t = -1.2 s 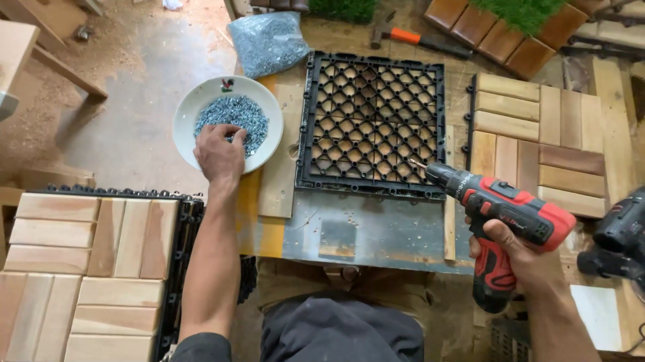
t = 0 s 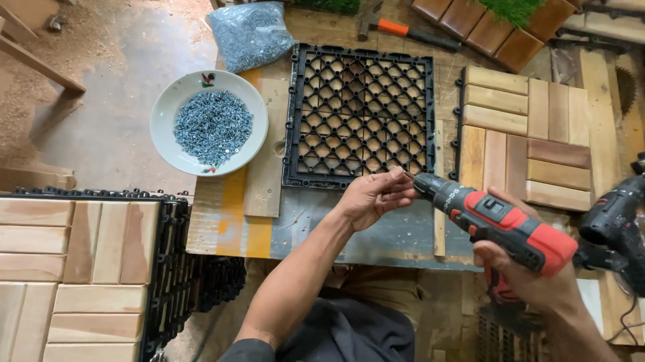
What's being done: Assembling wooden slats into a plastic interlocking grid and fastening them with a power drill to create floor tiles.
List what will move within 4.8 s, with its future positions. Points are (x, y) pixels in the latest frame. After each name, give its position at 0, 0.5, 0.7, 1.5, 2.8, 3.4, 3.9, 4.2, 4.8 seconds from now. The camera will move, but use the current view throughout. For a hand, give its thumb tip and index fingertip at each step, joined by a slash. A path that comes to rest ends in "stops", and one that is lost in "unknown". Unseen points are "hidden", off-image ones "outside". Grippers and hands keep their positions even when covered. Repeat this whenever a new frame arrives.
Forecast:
red and black cordless drill: (501, 231) (481, 182) (467, 166) (475, 171) (497, 230) (532, 176) (506, 149) (499, 140) (523, 177)
small metal screw: (402, 172) (390, 173) (386, 169) hidden hidden hidden hidden hidden hidden
small metal screw: hidden hidden hidden hidden (401, 159) (434, 162) (424, 154) hidden hidden
left hand: (398, 171)/(410, 180) (393, 188)/(374, 134) (393, 189)/(373, 134) (331, 149)/(326, 127) (394, 149)/(405, 156) (425, 188)/(404, 126) (423, 189)/(404, 127) (423, 189)/(404, 126) (399, 130)/(385, 98)
right hand: (479, 248)/(494, 189) (449, 198)/(447, 187) (436, 190)/(439, 181) (445, 196)/(444, 173) (490, 243)/(479, 218) (502, 186)/(500, 171) (471, 169)/(482, 178) (462, 164)/(467, 159) (489, 196)/(500, 162)

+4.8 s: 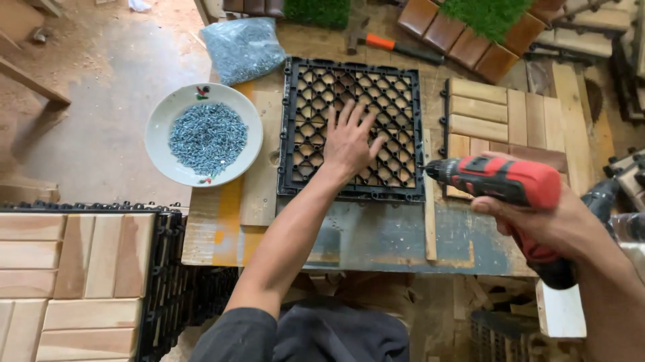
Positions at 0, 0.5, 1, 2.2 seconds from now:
red and black cordless drill: (506, 186) (397, 133) (399, 138) (476, 195)
black plastic grid with wooden slats: (352, 129) (353, 136) (352, 145) (352, 177)
left hand: (390, 141)/(376, 111) (379, 146)/(358, 104) (376, 160)/(356, 124) (216, 122)/(213, 121)
right hand: (476, 204)/(485, 172) (406, 150)/(410, 104) (399, 155)/(409, 110) (450, 209)/(481, 164)

